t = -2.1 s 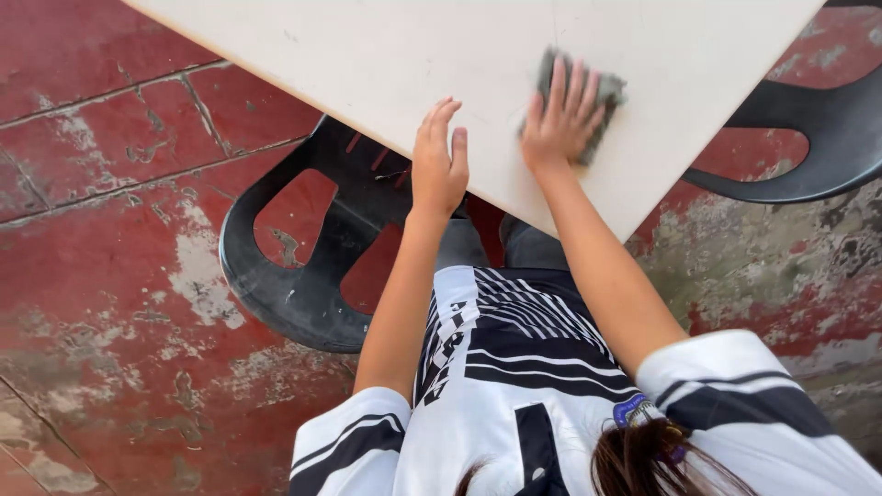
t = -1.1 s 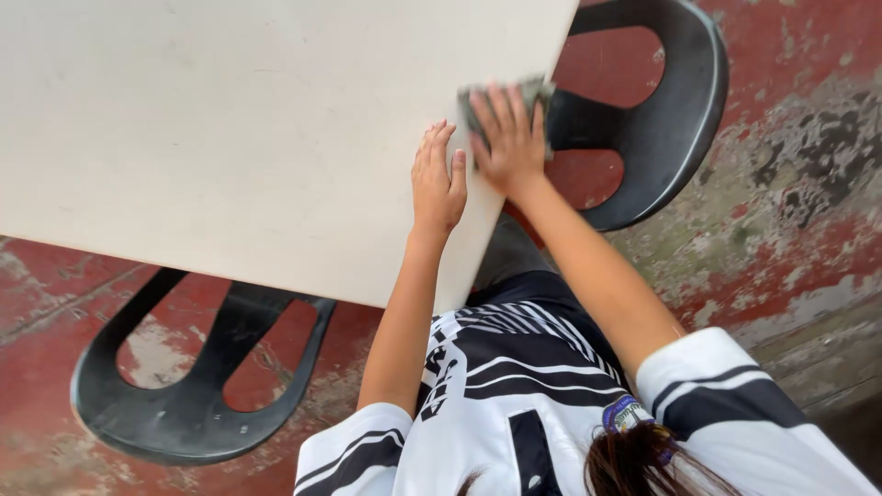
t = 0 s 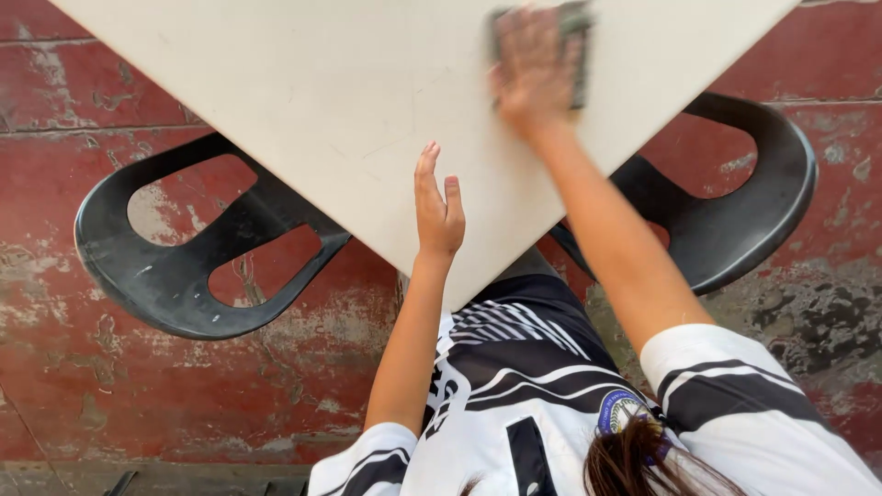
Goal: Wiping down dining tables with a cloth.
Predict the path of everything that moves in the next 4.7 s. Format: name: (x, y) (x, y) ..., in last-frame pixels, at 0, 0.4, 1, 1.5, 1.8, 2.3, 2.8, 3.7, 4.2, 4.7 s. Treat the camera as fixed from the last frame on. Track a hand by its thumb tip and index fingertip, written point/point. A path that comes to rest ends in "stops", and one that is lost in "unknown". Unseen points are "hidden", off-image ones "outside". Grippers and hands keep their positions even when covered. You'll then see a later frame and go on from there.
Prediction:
gray-green cleaning cloth: (542, 55) (490, 42) (312, 37) (408, 4) (543, 97) (594, 130) (596, 124) outside outside hidden
left hand: (448, 177)/(434, 147) (334, 155)/(313, 131) (255, 157)/(237, 137) (318, 132)/(303, 103) (462, 116)/(449, 80) (543, 186)/(529, 149) (609, 218)/(594, 182) outside outside outside
right hand: (495, 67)/(508, 17) (444, 68)/(441, 23) (269, 55)/(268, 25) (375, 29)/outside (502, 105)/(514, 63) (559, 146)/(559, 115) (565, 136)/(572, 102) outside outside unknown

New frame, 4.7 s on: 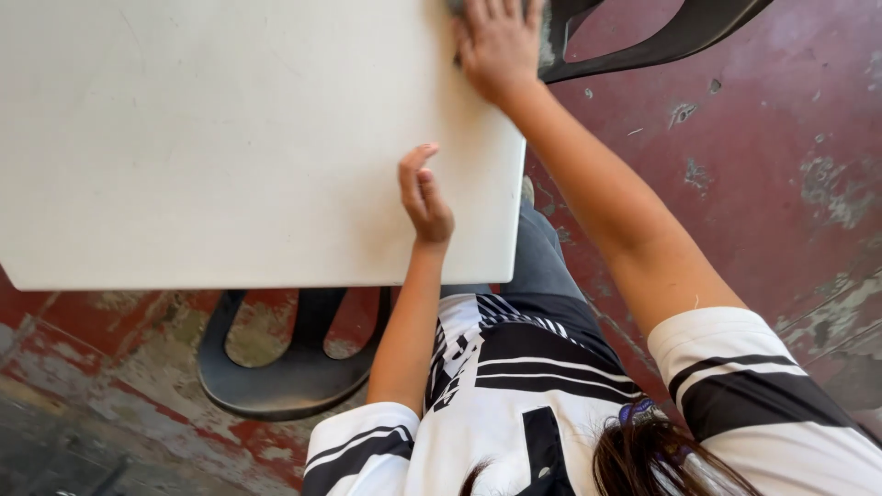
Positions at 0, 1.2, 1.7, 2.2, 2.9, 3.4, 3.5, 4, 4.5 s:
gray-green cleaning cloth: hidden (438, 27) outside outside outside outside outside outside outside
left hand: (429, 172)/(436, 149) (370, 177)/(373, 151) (567, 33)/(565, 5) outside outside outside outside outside outside

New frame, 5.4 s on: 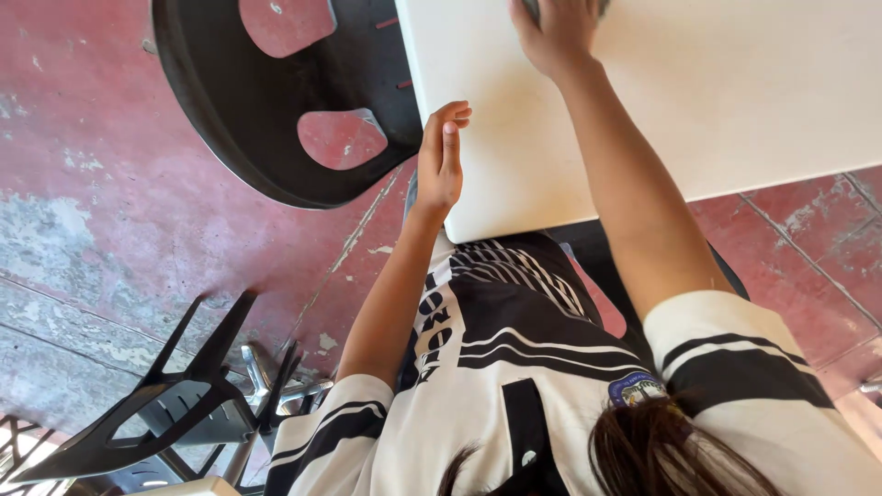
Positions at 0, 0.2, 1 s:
gray-green cleaning cloth: (562, 7) (573, 46) (608, 176)
left hand: (451, 120)/(466, 105) (436, 101)/(452, 86) (598, 153)/(607, 142)

